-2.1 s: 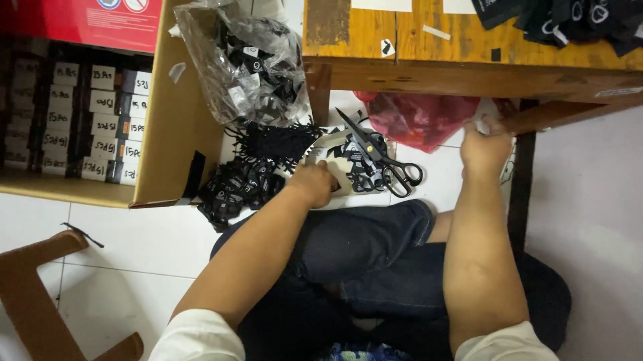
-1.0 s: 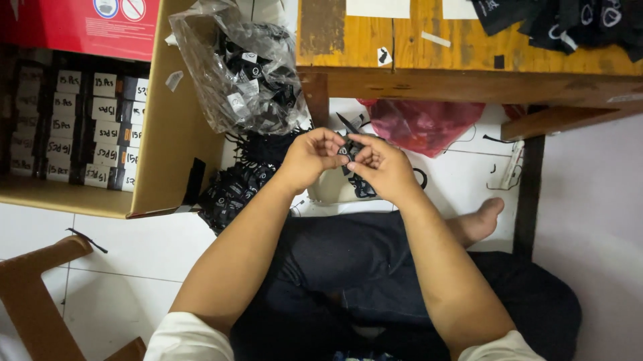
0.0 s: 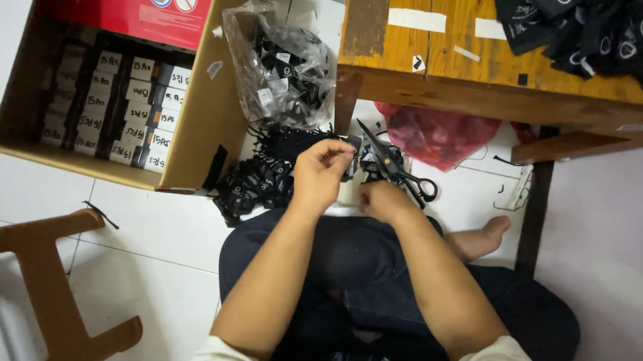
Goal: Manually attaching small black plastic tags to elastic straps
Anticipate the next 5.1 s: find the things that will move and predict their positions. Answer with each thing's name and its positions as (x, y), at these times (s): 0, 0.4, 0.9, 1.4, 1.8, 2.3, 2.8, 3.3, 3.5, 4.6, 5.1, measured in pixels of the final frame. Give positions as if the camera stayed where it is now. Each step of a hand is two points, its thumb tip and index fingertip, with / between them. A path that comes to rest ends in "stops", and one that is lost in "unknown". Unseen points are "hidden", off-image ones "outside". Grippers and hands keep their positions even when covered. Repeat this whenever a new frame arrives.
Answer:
stack of small black tags: (351, 163) (350, 147) (349, 152) (367, 159) (374, 157) (372, 151) (361, 155) (357, 150) stops
left hand: (349, 159)/(352, 152) (347, 152)/(350, 140) (351, 158)/(357, 148) (360, 161)/(369, 153) (378, 176)/(374, 148) (371, 167)/(371, 137) (354, 151)/(363, 141) (353, 154)/(359, 140) stops
right hand: (362, 209)/(366, 204) (366, 193)/(365, 184) (362, 191)/(365, 186) (384, 162)/(399, 125) (375, 159)/(391, 131) (377, 164)/(394, 128) (382, 175)/(379, 167) (377, 187)/(375, 169) (374, 185)/(376, 172) (362, 196)/(348, 185) (361, 183)/(364, 176)

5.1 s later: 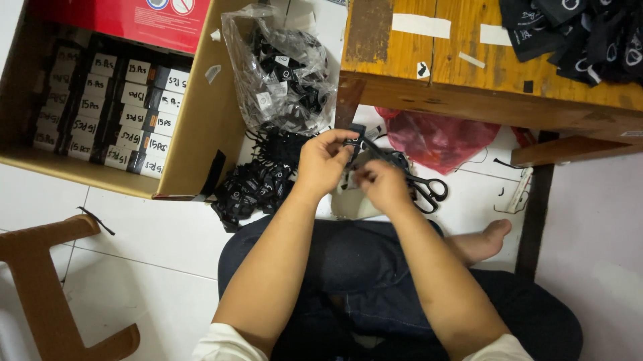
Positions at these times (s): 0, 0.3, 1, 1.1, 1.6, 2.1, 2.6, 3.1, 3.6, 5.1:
stack of small black tags: (352, 149) (352, 163) (360, 150) (360, 150) (354, 157) (356, 154) (358, 156) (352, 151) (360, 155) (357, 152)
left hand: (348, 152)/(355, 138) (350, 161)/(352, 152) (356, 156)/(355, 141) (355, 157)/(356, 136) (353, 150)/(356, 145) (358, 159)/(360, 143) (361, 161)/(363, 143) (353, 159)/(358, 139) (356, 165)/(364, 148) (358, 160)/(359, 139)
right hand: (357, 183)/(360, 176) (389, 149)/(388, 142) (356, 170)/(357, 166) (356, 171)/(357, 164) (358, 186)/(360, 179) (355, 198)/(355, 187) (356, 193)/(353, 180) (363, 171)/(371, 168) (367, 159)/(377, 163) (377, 163)/(379, 157)

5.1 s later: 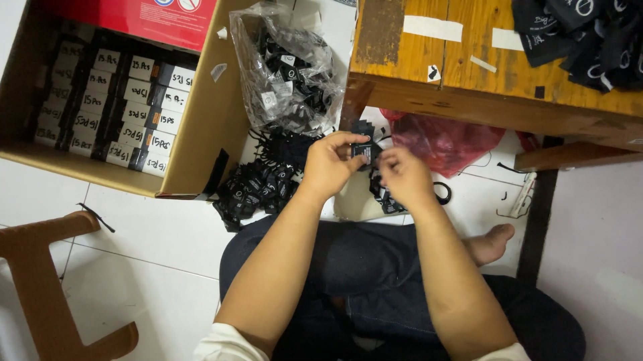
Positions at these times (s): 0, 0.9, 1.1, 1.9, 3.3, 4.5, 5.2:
left hand: (362, 161)/(364, 140) (360, 161)/(365, 141) (362, 166)/(366, 143) (365, 167)/(368, 143) (370, 163)/(368, 137) (366, 162)/(371, 149) (366, 166)/(376, 156)
right hand: (380, 165)/(382, 158) (380, 170)/(380, 162) (385, 156)/(395, 147) (391, 148)/(395, 143) (380, 162)/(391, 148) (381, 161)/(383, 141) (388, 150)/(394, 135)

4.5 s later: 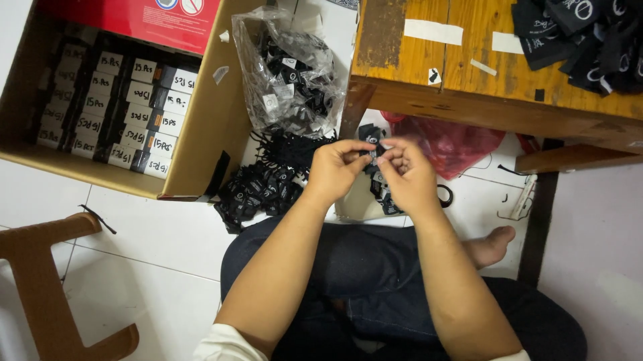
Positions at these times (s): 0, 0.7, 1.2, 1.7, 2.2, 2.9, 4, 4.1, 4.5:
stack of small black tags: (371, 155) (367, 164) (363, 156) (357, 153) (358, 158) (370, 165) (376, 165) stops
small black tag: hidden hidden hidden (387, 156) (401, 164) hidden hidden hidden hidden
left hand: (367, 163)/(371, 150) (366, 168)/(376, 158) (362, 163)/(367, 146) (354, 163)/(360, 145) (356, 166)/(362, 147) (365, 177)/(371, 161) (375, 177)/(377, 149) (376, 181)/(378, 158) (380, 180)/(386, 157)
right hand: (381, 162)/(383, 143) (388, 151)/(394, 136) (382, 185)/(374, 175) (388, 160)/(389, 155) (384, 172)/(392, 138) (383, 164)/(423, 123) (382, 155)/(405, 130) stops

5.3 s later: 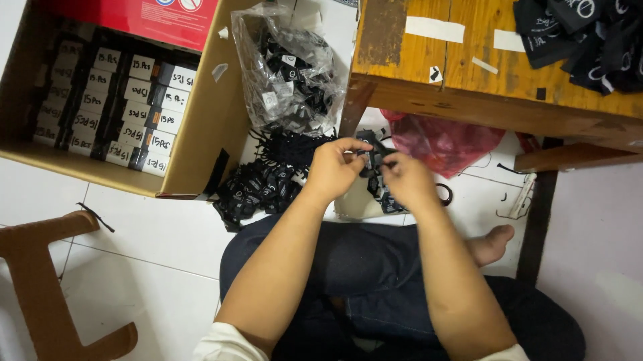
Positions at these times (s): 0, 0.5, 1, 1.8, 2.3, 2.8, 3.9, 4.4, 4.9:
stack of small black tags: (362, 158) (362, 159) (359, 158) (369, 167) (368, 166) (355, 155) (375, 161) (368, 162) (360, 157)
left hand: (363, 164)/(369, 151) (359, 161)/(366, 148) (357, 163)/(363, 145) (369, 173)/(372, 158) (360, 169)/(367, 160) (352, 159)/(360, 146) (368, 174)/(373, 136) (362, 167)/(371, 155) (360, 161)/(363, 149)
right hand: (384, 171)/(387, 166) (375, 190)/(374, 179) (382, 170)/(384, 156) (375, 163)/(380, 156) (381, 171)/(375, 152) (371, 193)/(363, 190) (381, 155)/(394, 152) (389, 155)/(395, 144) (382, 190)/(380, 184)

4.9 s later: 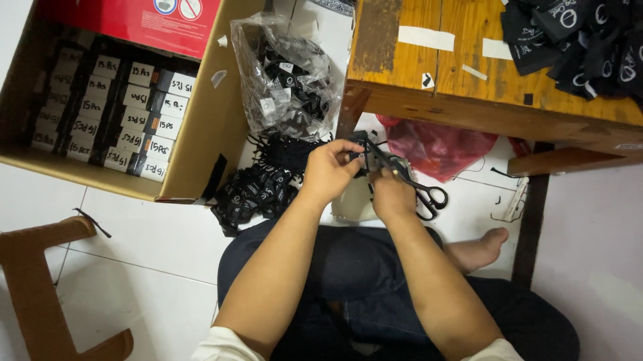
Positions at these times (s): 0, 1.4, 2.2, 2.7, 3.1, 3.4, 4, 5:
stack of small black tags: (359, 158) (360, 162) (362, 162) (369, 166) (371, 168) (371, 171) (362, 164) (360, 163)
small black tag: hidden (383, 166) (392, 153) hidden hidden hidden hidden hidden
left hand: (358, 163)/(361, 151) (357, 167)/(365, 156) (366, 172)/(362, 158) (365, 180)/(369, 152) (369, 185)/(375, 152) (377, 185)/(378, 166) (361, 168)/(367, 154) (359, 168)/(366, 152)
right hand: (381, 191)/(378, 185) (387, 171)/(388, 154) (394, 155)/(411, 133) (376, 162)/(394, 135) (372, 162)/(394, 135) (379, 160)/(405, 130) (385, 187)/(386, 177) (391, 155)/(401, 146)

